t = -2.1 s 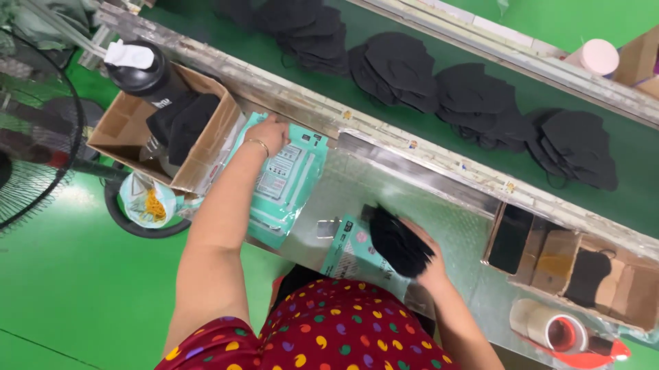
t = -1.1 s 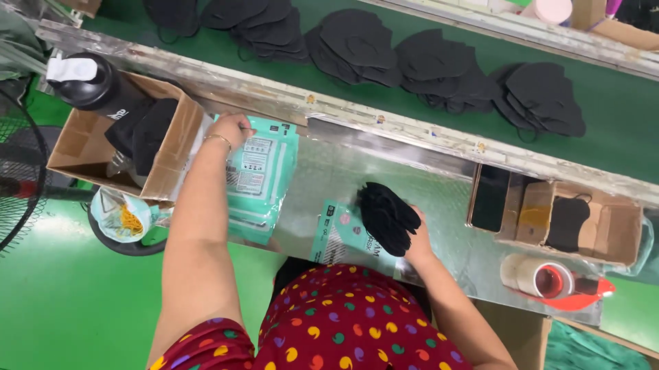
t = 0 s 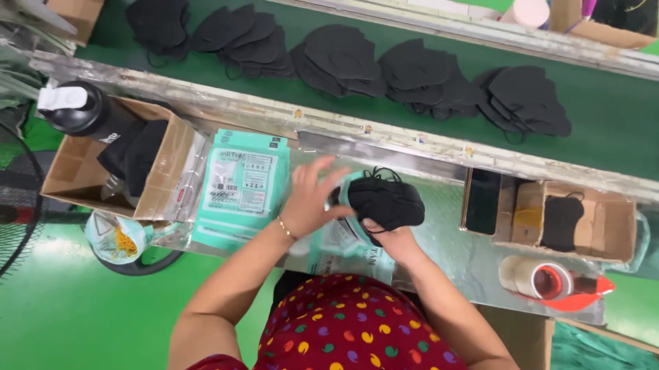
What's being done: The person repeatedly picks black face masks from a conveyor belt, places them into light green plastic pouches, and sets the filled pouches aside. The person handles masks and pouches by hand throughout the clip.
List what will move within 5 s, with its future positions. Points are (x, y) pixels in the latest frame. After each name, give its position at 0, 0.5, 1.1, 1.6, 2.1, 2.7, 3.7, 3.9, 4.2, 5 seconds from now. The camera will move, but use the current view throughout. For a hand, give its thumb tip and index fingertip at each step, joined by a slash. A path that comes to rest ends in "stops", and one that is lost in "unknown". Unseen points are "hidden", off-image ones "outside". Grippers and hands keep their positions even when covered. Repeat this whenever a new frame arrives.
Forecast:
stack of black face masks: (386, 201) (363, 244) (362, 242) outside outside hidden hidden hidden hidden hidden
light green plastic pouch: (335, 221) (350, 233) (384, 244) outside outside hidden hidden hidden hidden hidden
stack of black face masks: (523, 101) (523, 101) (523, 101) (523, 101) (574, 53) (380, 192) (383, 209) (385, 206) (399, 199) (378, 201)
light green plastic pouch: (243, 180) (243, 180) (243, 180) (243, 180) (243, 180) (243, 180) (252, 175) (249, 163) (296, 164) (354, 220)
left hand: (350, 211)/(356, 192) (373, 217)/(376, 211) (373, 218)/(372, 213) (352, 205)/(352, 187) (337, 218)/(341, 202) (357, 209)/(359, 164) (259, 150)/(250, 146) (255, 141)/(246, 140) (304, 160)/(306, 156) (361, 181)/(358, 184)
right hand: (367, 220)/(367, 204) (360, 245)/(355, 235) (380, 223)/(379, 218) (607, 181)/(634, 167) (549, 95)/(570, 77) (386, 225)/(419, 169) (386, 216)/(387, 197) (390, 224)/(390, 211) (396, 220)/(394, 201) (383, 221)/(378, 212)

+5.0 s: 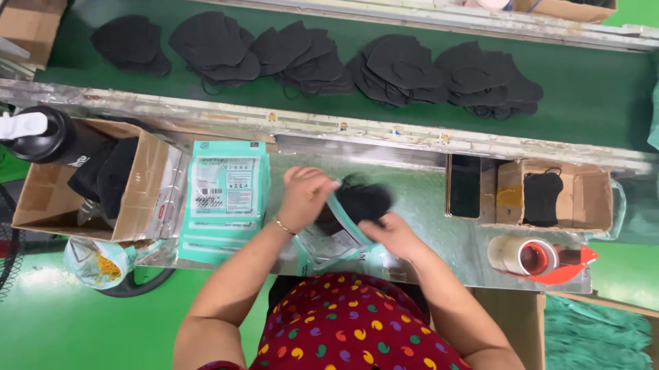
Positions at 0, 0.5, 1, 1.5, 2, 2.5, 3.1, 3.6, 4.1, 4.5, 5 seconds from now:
stack of black face masks: (357, 205) (349, 233) (359, 243) outside outside hidden hidden hidden hidden hidden hidden
light green plastic pouch: (332, 228) (357, 235) (387, 251) outside outside hidden hidden hidden hidden hidden hidden
stack of black face masks: (487, 79) (487, 79) (487, 79) (487, 79) (472, 80) (360, 174) (356, 208) (363, 201) (382, 187) (378, 182) (348, 206)
light green plastic pouch: (227, 187) (227, 187) (227, 187) (227, 187) (227, 187) (227, 187) (227, 187) (229, 180) (302, 180) (308, 180) (328, 222)
left hand: (337, 187)/(335, 191) (363, 214)/(353, 209) (367, 218)/(363, 214) (337, 200)/(336, 181) (331, 221)/(332, 208) (340, 186)/(350, 173) (322, 208)/(333, 174) (240, 159)/(233, 155) (329, 205)/(340, 196) (335, 212)/(353, 199) (344, 186)/(341, 184)
right hand: (366, 223)/(360, 215) (375, 222)/(382, 213) (366, 222)/(370, 217) (633, 140)/(630, 127) (473, 94)/(514, 53) (403, 203)/(415, 152) (364, 200)/(356, 188) (372, 199)/(368, 182) (368, 195)/(371, 184) (365, 201)/(364, 192) (353, 229)/(350, 220)

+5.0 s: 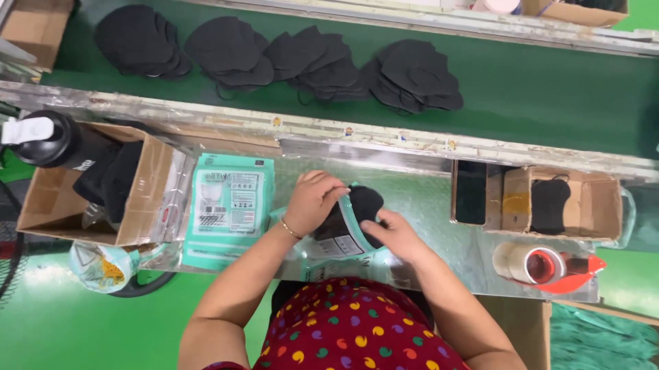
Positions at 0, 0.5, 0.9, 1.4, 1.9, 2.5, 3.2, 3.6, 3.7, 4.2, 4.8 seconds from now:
stack of black face masks: (352, 212) (349, 238) (378, 219) outside hidden hidden hidden hidden hidden hidden hidden
light green plastic pouch: (332, 230) (352, 236) (384, 217) outside hidden hidden hidden hidden hidden hidden hidden
stack of black face masks: (413, 76) (413, 76) (413, 76) (482, 81) (382, 187) (351, 200) (371, 199) (382, 180) (376, 192) (351, 217) (351, 239)
light green plastic pouch: (231, 199) (231, 199) (231, 199) (231, 199) (231, 199) (231, 199) (234, 188) (313, 168) (316, 187) (338, 230) (357, 239)
left hand: (349, 193)/(346, 191) (367, 214)/(365, 208) (359, 200)/(361, 187) (350, 215)/(353, 200) (367, 195)/(380, 171) (337, 215)/(335, 169) (246, 163)/(236, 161) (320, 205)/(329, 198) (326, 209)/(335, 203) (351, 194)/(353, 196) (375, 216)/(373, 210)
right hand: (357, 235)/(354, 226) (374, 220)/(376, 206) (423, 208)/(424, 210) (479, 124)/(489, 81) (400, 186)/(390, 161) (353, 225)/(350, 198) (363, 215)/(367, 200) (361, 196)/(363, 182) (360, 195)/(362, 179) (365, 230)/(358, 221) (375, 221)/(375, 217)

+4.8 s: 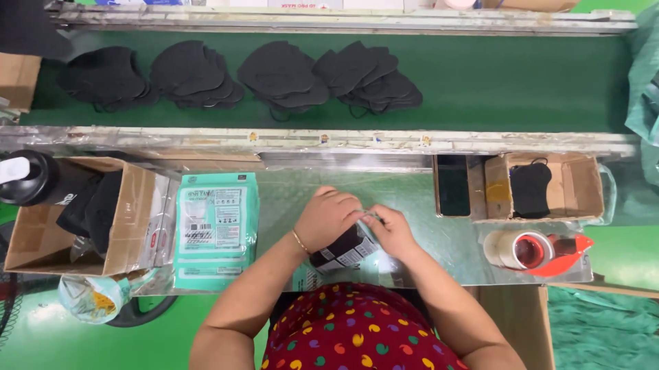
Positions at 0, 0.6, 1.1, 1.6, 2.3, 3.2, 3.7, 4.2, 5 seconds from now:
stack of black face masks: (340, 243) (414, 187) hidden hidden hidden hidden hidden hidden hidden
light green plastic pouch: (344, 242) (422, 189) hidden hidden hidden hidden hidden hidden hidden
stack of black face masks: (368, 77) (368, 77) (401, 136) (363, 207) (375, 208) (378, 199) (353, 235) (334, 239) (490, 151)
light green plastic pouch: (215, 219) (215, 219) (215, 219) (215, 219) (214, 212) (308, 194) (331, 253) (331, 244) (524, 135)
left hand: (361, 217)/(358, 212) (378, 159)/(373, 144) (395, 151)/(409, 141) (349, 224)/(347, 180) (223, 184)/(211, 179) (320, 229)/(328, 223) (335, 215)/(337, 215) (345, 205)/(336, 206) (352, 146)/(348, 122)
right hand: (364, 222)/(363, 218) (458, 196)/(456, 196) (435, 196)/(462, 170) (362, 228)/(372, 192) (375, 222)/(365, 209) (363, 219)/(363, 209) (353, 251)/(351, 234) (352, 249)/(352, 238) (517, 197)/(510, 197)

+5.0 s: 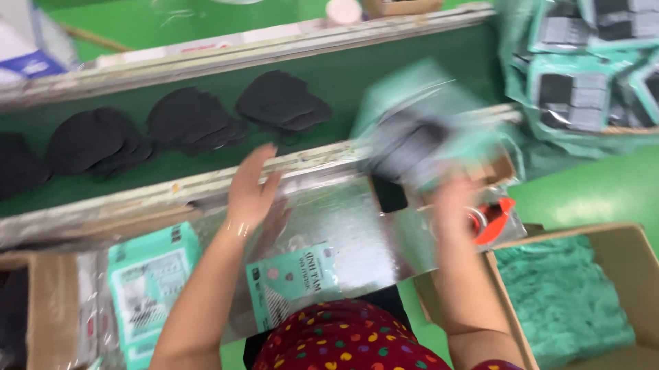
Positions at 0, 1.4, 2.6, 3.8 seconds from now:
stack of black face masks: (282, 102) (332, 227) (304, 231) (300, 262)
light green plastic pouch: (154, 283) (154, 283) (267, 267) (304, 260)
left hand: (283, 175)/(273, 154) (243, 246)/(247, 232) (266, 235)/(257, 227) (300, 240)/(296, 238)
right hand: (445, 180)/(440, 182) (328, 235)/(326, 220) (307, 256)/(301, 240) (320, 245)/(326, 241)

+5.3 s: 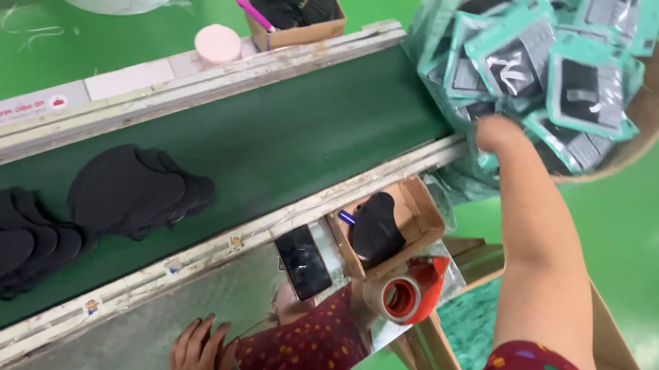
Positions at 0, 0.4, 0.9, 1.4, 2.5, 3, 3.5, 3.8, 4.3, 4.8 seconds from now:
stack of black face masks: (139, 191) (139, 191) (139, 191) (253, 334) (236, 318) (229, 319) (212, 368) outside outside outside
light green plastic pouch: outside outside outside outside outside (154, 339) outside outside outside outside
left hand: (233, 340)/(225, 326) (235, 342)/(227, 329) (194, 317)/(186, 295) (191, 369)/(203, 341) outside outside outside outside outside outside
right hand: (478, 128)/(476, 124) (477, 134)/(485, 124) (362, 304)/(354, 287) outside/(223, 352) (237, 361)/(216, 356) outside/(209, 354) outside outside outside outside

